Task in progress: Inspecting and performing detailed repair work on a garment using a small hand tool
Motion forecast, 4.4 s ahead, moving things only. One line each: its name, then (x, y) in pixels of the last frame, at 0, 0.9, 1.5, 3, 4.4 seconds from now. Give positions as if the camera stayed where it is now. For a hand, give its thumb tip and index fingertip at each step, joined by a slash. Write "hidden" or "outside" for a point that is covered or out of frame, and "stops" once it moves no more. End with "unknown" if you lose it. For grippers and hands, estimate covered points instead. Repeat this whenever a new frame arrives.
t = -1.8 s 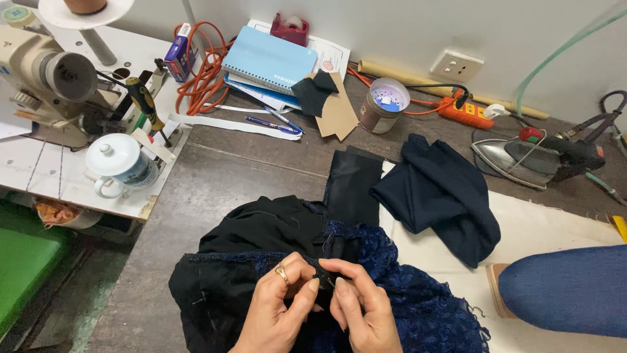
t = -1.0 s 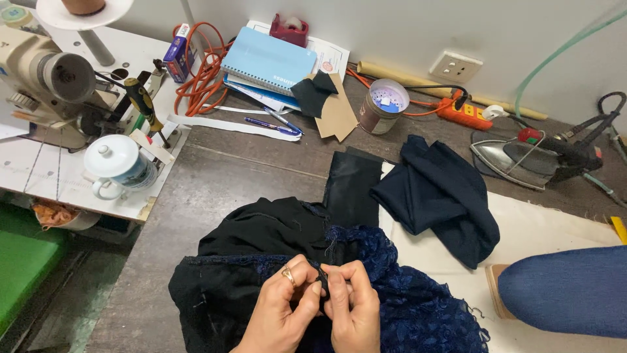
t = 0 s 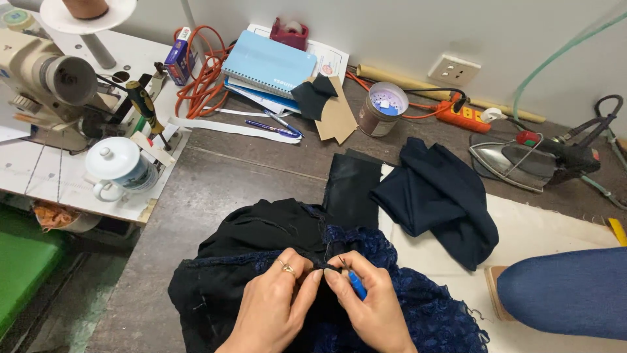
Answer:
blue-handled seam ripper: (357, 283) (355, 298) (353, 308) (352, 308) (355, 281)
right hand: (328, 272)/(327, 276) (333, 282)/(318, 255) (332, 285)/(320, 255) (330, 282)/(318, 261) (330, 271)/(330, 274)

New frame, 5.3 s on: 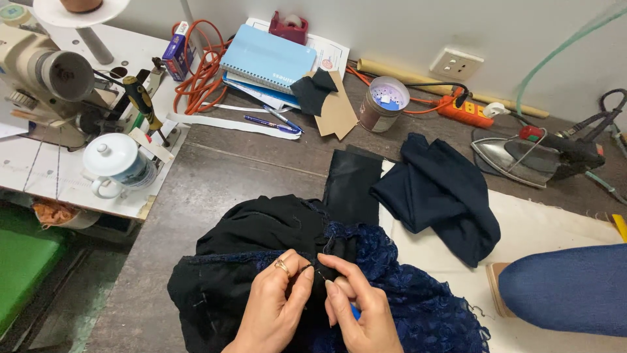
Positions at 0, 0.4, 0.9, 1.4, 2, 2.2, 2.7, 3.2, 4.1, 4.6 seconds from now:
blue-handled seam ripper: (353, 309) (352, 309) (352, 311) (353, 312) (352, 312) (353, 313) hidden hidden hidden (348, 276)
right hand: (329, 286)/(320, 256) (329, 285)/(320, 258) (330, 284)/(319, 261) (330, 286)/(319, 260) (328, 285)/(318, 263) (330, 285)/(317, 263) (333, 283)/(317, 265) (332, 284)/(317, 264) (326, 262)/(324, 272) (322, 267)/(324, 268)

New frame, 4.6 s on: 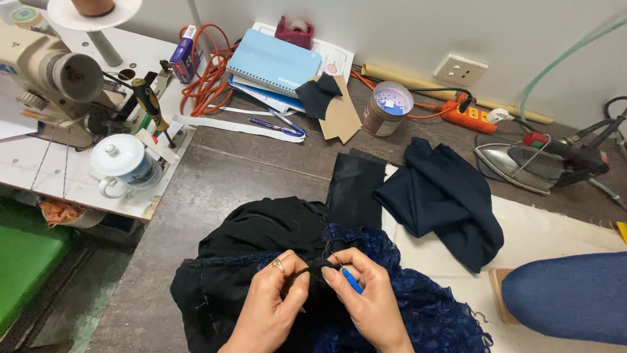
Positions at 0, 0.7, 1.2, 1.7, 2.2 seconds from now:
left hand: (306, 272)/(301, 291) (305, 264)/(305, 278) (307, 271)/(304, 264) (311, 273)/(315, 271) (311, 272)/(310, 280)

